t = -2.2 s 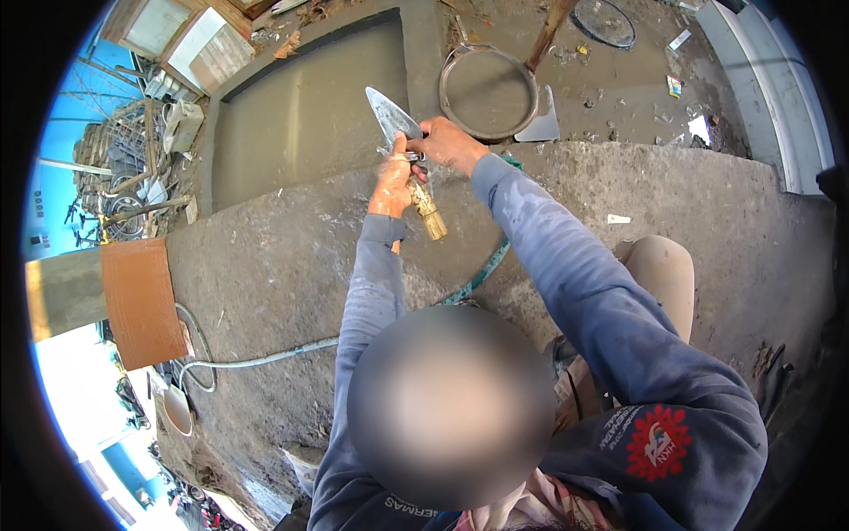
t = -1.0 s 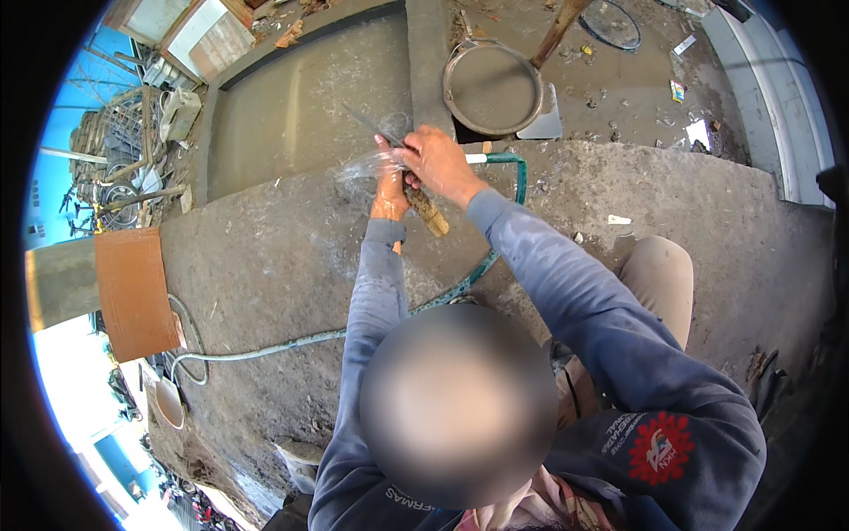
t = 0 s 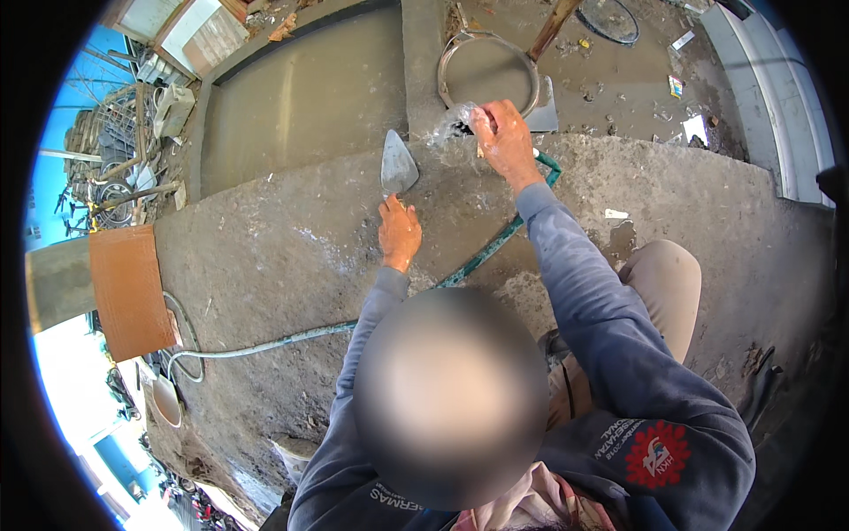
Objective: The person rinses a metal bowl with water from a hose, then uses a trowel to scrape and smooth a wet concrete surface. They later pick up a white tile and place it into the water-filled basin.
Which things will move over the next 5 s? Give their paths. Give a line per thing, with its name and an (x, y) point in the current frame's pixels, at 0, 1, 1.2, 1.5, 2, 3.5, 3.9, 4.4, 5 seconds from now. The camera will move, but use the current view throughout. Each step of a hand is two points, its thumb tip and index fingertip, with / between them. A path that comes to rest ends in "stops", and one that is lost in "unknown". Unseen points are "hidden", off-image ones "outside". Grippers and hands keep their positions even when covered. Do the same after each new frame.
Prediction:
metal trowel with wooden handle: (398, 173) (395, 131) (406, 148) (405, 149) (389, 124) (352, 153) (364, 153) (351, 156) (371, 157)
green hose with white nozzle: (484, 252) (484, 259) (473, 256) (473, 261) (478, 262) (467, 270) (468, 269) (463, 271) (469, 266)
left hand: (410, 204)/(389, 190) (401, 167)/(394, 162) (400, 171)/(395, 168) (397, 171)/(393, 170) (392, 155)/(388, 154) (341, 151)/(361, 159) (356, 148)/(369, 155) (351, 150)/(356, 154) (389, 193)/(366, 175)
right hand: (476, 114)/(483, 114) (475, 149)/(473, 131) (436, 128)/(430, 110) (439, 134)/(433, 116) (444, 141)/(435, 126) (430, 160)/(413, 147) (426, 158)/(414, 148) (412, 160)/(402, 158) (430, 150)/(422, 140)

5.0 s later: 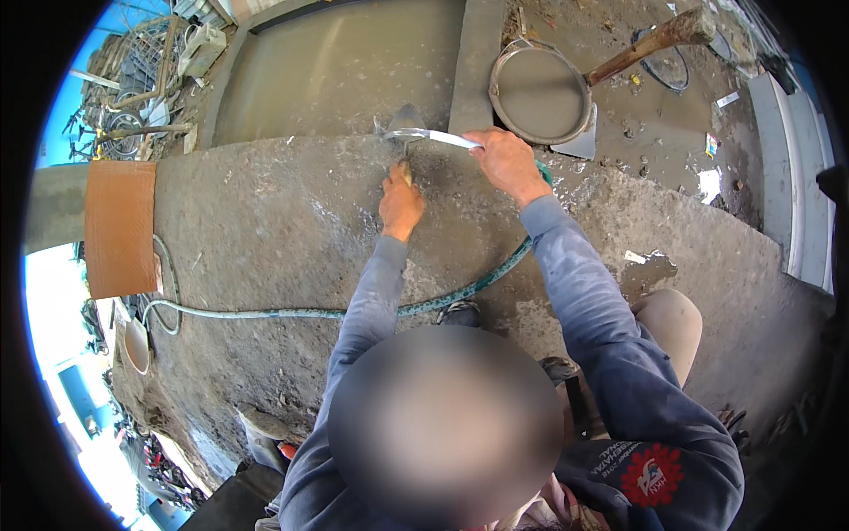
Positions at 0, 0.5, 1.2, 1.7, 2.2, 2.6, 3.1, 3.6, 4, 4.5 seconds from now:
metal trowel with wooden handle: (405, 143) (406, 144) (407, 132) (411, 148) (412, 119) (392, 119) (326, 202) (315, 309) outside outside
green hose with white nozzle: (486, 280) (487, 280) (488, 283) (484, 282) (484, 280) (483, 277) (430, 257) (348, 301) stops
left hand: (415, 185)/(394, 160) (406, 179)/(395, 172) (405, 172)/(405, 187) (412, 184)/(410, 208) (415, 145)/(423, 153) (403, 138)/(410, 147) (352, 235)/(359, 228) (342, 364)/(356, 358) outside outside
right hand: (473, 152)/(466, 139) (477, 152)/(471, 141) (479, 167)/(476, 159) (475, 163)/(469, 153) (468, 173)/(458, 164) (466, 167)/(458, 157) (472, 118)/(481, 101) (455, 273)/(455, 260) (592, 354)/(589, 347) (626, 383)/(623, 375)

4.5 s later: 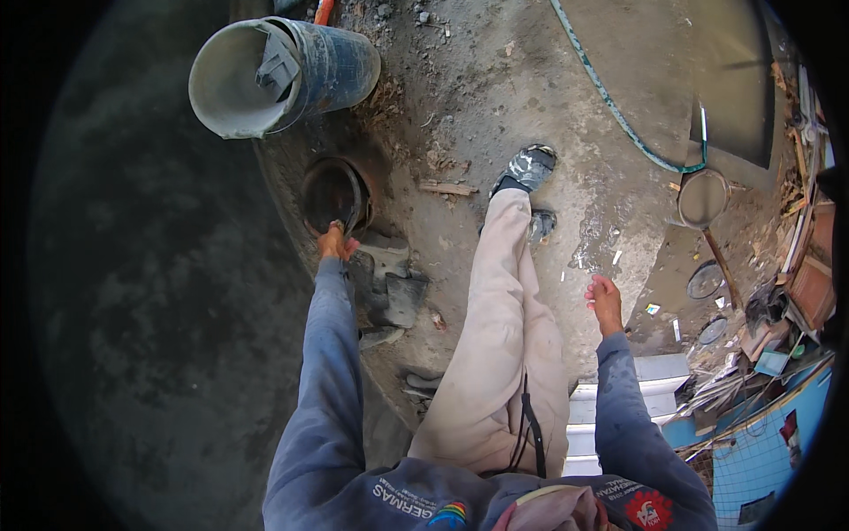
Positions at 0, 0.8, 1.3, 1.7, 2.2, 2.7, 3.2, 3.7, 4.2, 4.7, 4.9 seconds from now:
hoe with long wooden handle: (718, 255) (718, 255) (718, 255) (724, 258) (724, 260) (714, 265) (727, 318) (743, 320) (708, 268) (675, 272) (678, 279)
left hand: (335, 221)/(337, 227) (405, 221)/(414, 227) (463, 142)/(456, 147) (585, 216)/(563, 212) (698, 247)/(673, 234) (681, 261)/(655, 248) (710, 278)/(695, 263) (735, 305)/(743, 299) (728, 265)/(737, 250) (384, 208)/(372, 206) (347, 219)/(349, 227)
right hand: (595, 282)/(591, 276) (594, 293)/(589, 286) (681, 335)/(668, 328) (738, 287)/(729, 279) (732, 275)/(729, 278) (713, 286)/(704, 284) (718, 359)/(709, 356) (766, 400)/(753, 388) (724, 305)/(740, 294) (720, 318)/(719, 309) (717, 320)/(716, 312)

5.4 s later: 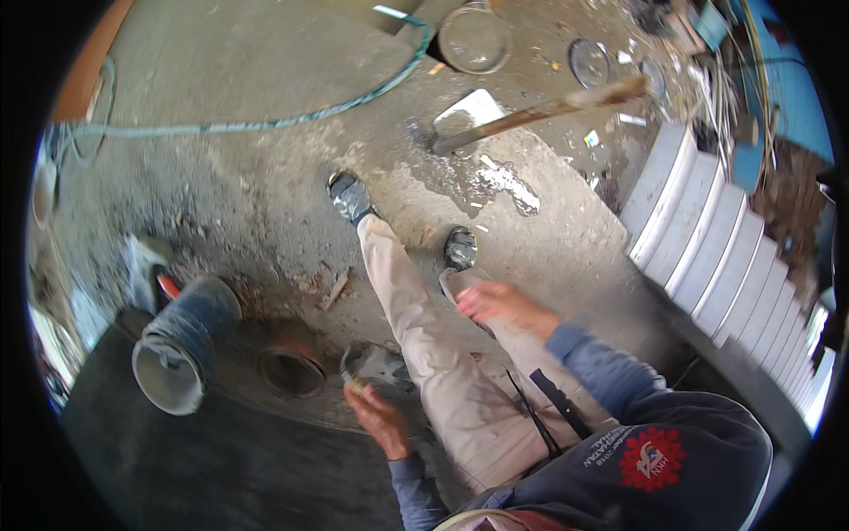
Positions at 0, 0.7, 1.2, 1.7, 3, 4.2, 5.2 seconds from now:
metal trowel with wooden handle: (350, 372) (587, 209) (525, 146) (525, 130) (528, 123) (512, 119) (520, 111)
hoe with long wooden handle: (517, 119) (550, 86) (538, 126) (527, 127) (518, 106) (508, 97) (505, 97)
left hand: (372, 392)/(355, 385) (621, 98)/(606, 89) (584, 145)/(564, 132) (568, 153)/(548, 139) (556, 87)/(544, 101) (541, 81)/(527, 87) (534, 82)/(519, 89)
right hand: (473, 291)/(461, 295) (569, 233)/(569, 236) (516, 175)/(524, 175) (519, 157)/(522, 162) (525, 138)/(508, 149) (493, 140)/(495, 146) (507, 128)/(502, 136)

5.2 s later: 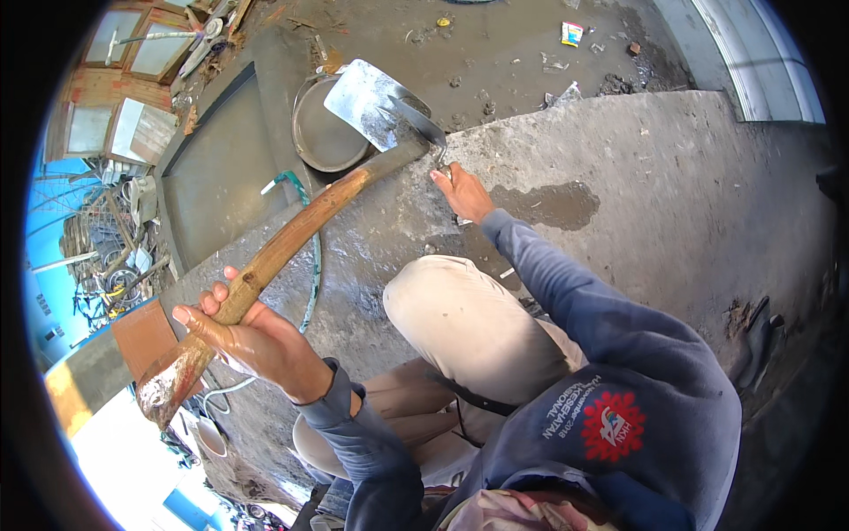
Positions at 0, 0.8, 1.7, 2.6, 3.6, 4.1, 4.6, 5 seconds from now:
metal trowel with wooden handle: (430, 133) (435, 85) (431, 105) (425, 99) (460, 104) (464, 158) (482, 153) (471, 160)
hoe with long wooden handle: (308, 222) (296, 235) (332, 250) (341, 256) (304, 236) (334, 202) (348, 185) (401, 84)
left hand: (178, 317)/(205, 311) (189, 332)/(221, 328) (313, 402)/(287, 367) (331, 417)/(300, 373) (163, 291)/(187, 288) (156, 285)/(178, 275) (160, 251)/(200, 241) outside/(285, 42)
right hand: (435, 171)/(453, 176) (440, 134)/(461, 138) (453, 130)/(472, 140) (449, 136)/(467, 135) (474, 163)/(485, 148) (489, 203)/(499, 191) (477, 212)/(493, 201) (458, 207)/(477, 199)

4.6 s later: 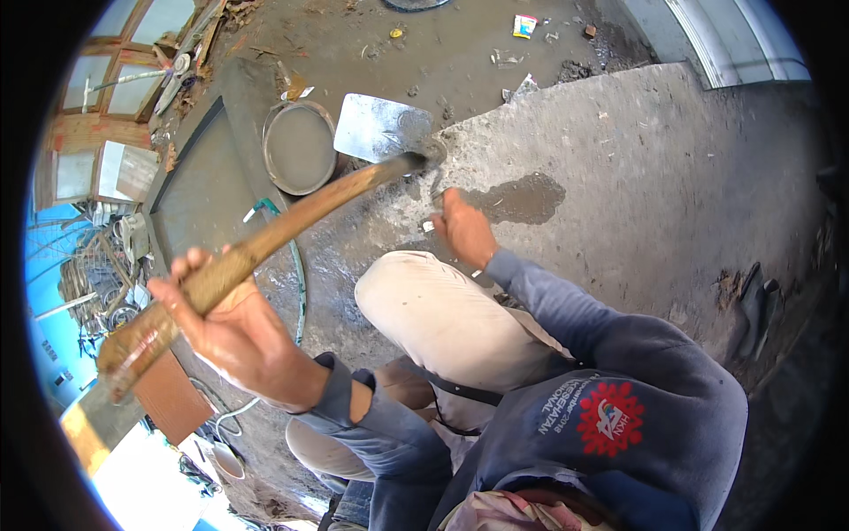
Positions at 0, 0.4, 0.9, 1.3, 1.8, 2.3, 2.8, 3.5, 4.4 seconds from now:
metal trowel with wooden handle: (432, 162) (424, 170) (453, 173) (512, 191) (506, 164) (503, 184) (499, 203) (499, 203) hidden
green hose with white nozzle: (301, 299) (301, 299) (301, 299) (301, 299) (301, 299) (301, 299) (301, 299) (281, 343) (193, 400)
hoe with long wooden handle: (292, 222) (309, 138) (340, 197) (317, 173) (389, 78) (350, 89) (355, 91) (370, 92) (276, 129)
left hand: (155, 295)/(184, 282) (195, 70)/(215, 123) (208, 211)/(215, 224) (305, 115)/(285, 110) (423, 93)/(393, 73) (299, 52)/(298, 36) (271, 126)/(274, 118) (277, 196)/(258, 197) (174, 298)/(157, 265)
right hand: (437, 218)/(450, 206) (418, 216)/(436, 206) (461, 213)/(469, 195) (502, 199)/(517, 185) (486, 189)/(500, 152) (372, 111)/(382, 90) (332, 81)/(344, 74) (350, 74)/(363, 68) (195, 116)/(196, 74)

